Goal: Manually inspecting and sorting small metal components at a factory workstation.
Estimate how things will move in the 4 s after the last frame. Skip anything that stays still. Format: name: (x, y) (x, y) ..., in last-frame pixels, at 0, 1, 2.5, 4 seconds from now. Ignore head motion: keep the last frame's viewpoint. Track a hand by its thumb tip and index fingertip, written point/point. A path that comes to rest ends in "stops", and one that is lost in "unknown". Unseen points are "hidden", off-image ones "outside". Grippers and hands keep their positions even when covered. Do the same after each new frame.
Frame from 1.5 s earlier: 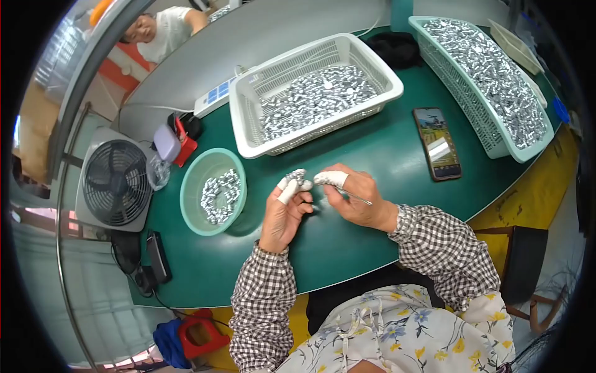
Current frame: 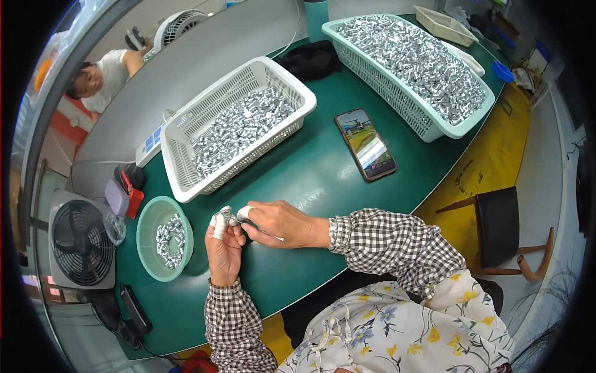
thin metal needle file: (261, 231) (255, 246) (231, 215) (257, 203)
small silver metal component: (233, 220) (236, 219) hidden (237, 207)
left hand: (218, 217)/(227, 208) (226, 215)/(241, 219) (219, 213)/(234, 214) (228, 211)/(241, 206)
right hand: (250, 228)/(253, 223) (250, 237)/(256, 234) (238, 229)/(244, 224) (239, 201)/(242, 222)

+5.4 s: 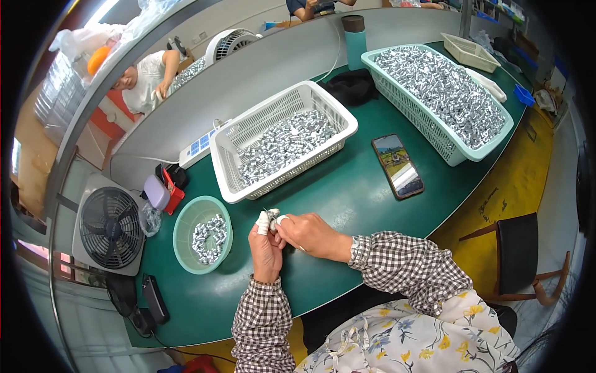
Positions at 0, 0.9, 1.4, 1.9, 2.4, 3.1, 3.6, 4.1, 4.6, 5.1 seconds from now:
thin metal needle file: (281, 228) (274, 232) (267, 233) (270, 238) (270, 238) (271, 236) (266, 222) (276, 219) (265, 226) (265, 221)
small silver metal component: (272, 216) (256, 222) (256, 223) (257, 225) (256, 225) (257, 224) (259, 221) (261, 218) hidden hidden
left hand: (258, 217)/(273, 215) (247, 219)/(258, 215) (249, 219)/(258, 218) (251, 221)/(260, 220) (249, 221)/(259, 219) (250, 220)/(259, 219) (249, 220)/(260, 211) (253, 219)/(264, 212) (250, 217)/(262, 216) (247, 219)/(263, 218)
right hand: (276, 231)/(284, 231) (279, 236)/(282, 229) (407, 137)/(401, 130) (400, 140)/(396, 136) (424, 128)/(408, 128) (422, 129)/(408, 130) (286, 212)/(294, 212) (275, 221)/(279, 230) (273, 238)/(277, 234) (266, 226)/(271, 234)

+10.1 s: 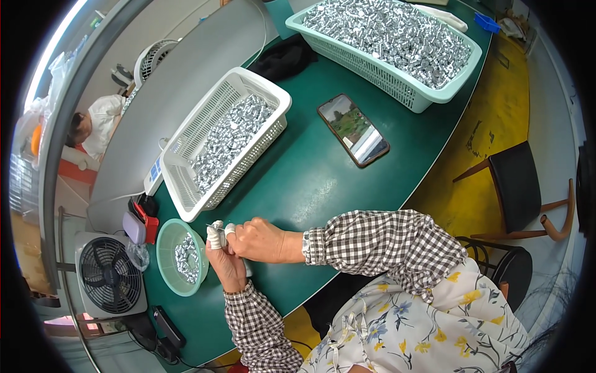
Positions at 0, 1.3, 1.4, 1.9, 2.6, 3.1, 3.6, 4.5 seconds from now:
left hand: (208, 228)/(220, 223) (214, 229)/(228, 225) (216, 227)/(229, 224) (213, 233)/(225, 223) (216, 229)/(228, 224) (220, 227)/(231, 223) (213, 228)/(225, 223) (213, 228)/(224, 219)
right hand: (237, 244)/(244, 239) (233, 235)/(240, 234) (235, 235)/(242, 233) (231, 229)/(237, 241) (241, 237)/(248, 235) (242, 234)/(250, 233) (248, 236)/(251, 232) (232, 228)/(244, 235)

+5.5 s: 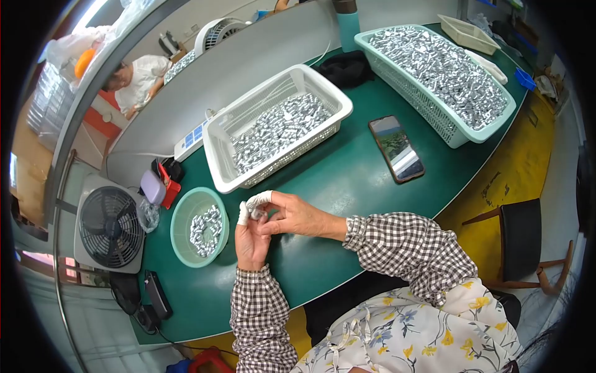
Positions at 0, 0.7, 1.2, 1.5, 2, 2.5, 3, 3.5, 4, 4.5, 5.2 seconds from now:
thin metal needle file: (263, 211) (286, 185) (281, 205) (276, 198) (277, 212) (281, 209) (271, 222) (270, 214) (267, 220) (273, 208) (277, 192)
small silver metal component: (255, 214) (260, 204) (264, 204) (264, 207) (264, 206) (265, 205) (261, 211) (261, 210) (261, 208) stops
left hand: (244, 202)/(256, 196) (249, 203)/(260, 200) (252, 205)/(262, 202) (256, 206)/(264, 204) (256, 206)/(263, 206) (257, 206)/(264, 207) (255, 210)/(263, 209) (248, 209)/(258, 208) (247, 208)/(255, 205) (251, 208)/(258, 206) (252, 204)/(258, 202)
right hand: (259, 224)/(254, 209) (278, 191)/(275, 194) (273, 209)/(270, 203) (274, 211)/(270, 204) (272, 213)/(269, 206) (273, 211)/(269, 205) (271, 221)/(267, 211) (273, 221)/(270, 214) (272, 223)/(271, 217) (274, 217)/(269, 210) (276, 198)/(274, 197)

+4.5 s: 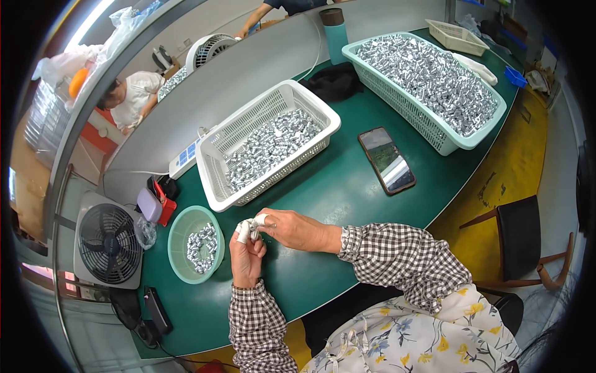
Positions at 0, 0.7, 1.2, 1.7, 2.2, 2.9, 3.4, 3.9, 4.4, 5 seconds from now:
thin metal needle file: (264, 226) (267, 210) (271, 196) (271, 190) (280, 187) (283, 183) (278, 211) (279, 217) (275, 212) (285, 182)
small silver metal component: (253, 225) (251, 222) hidden hidden hidden (259, 207) (255, 214) (257, 218) (262, 220) (259, 208)
left hand: (243, 227)/(250, 224) (244, 222)/(250, 220) (255, 216)/(253, 215) (270, 221)/(260, 223) (271, 218)/(260, 220) (255, 211)/(258, 210) (248, 218)/(256, 211) (250, 220)/(259, 216) (254, 219)/(262, 224) (257, 212)/(256, 210)
right hand: (265, 234)/(260, 228) (266, 217)/(264, 215) (274, 192)/(274, 192) (272, 189)/(276, 190) (277, 185)/(279, 186) (279, 185)/(278, 186) (272, 214)/(269, 211) (272, 220)/(269, 216) (270, 219)/(270, 216) (279, 186)/(281, 187)

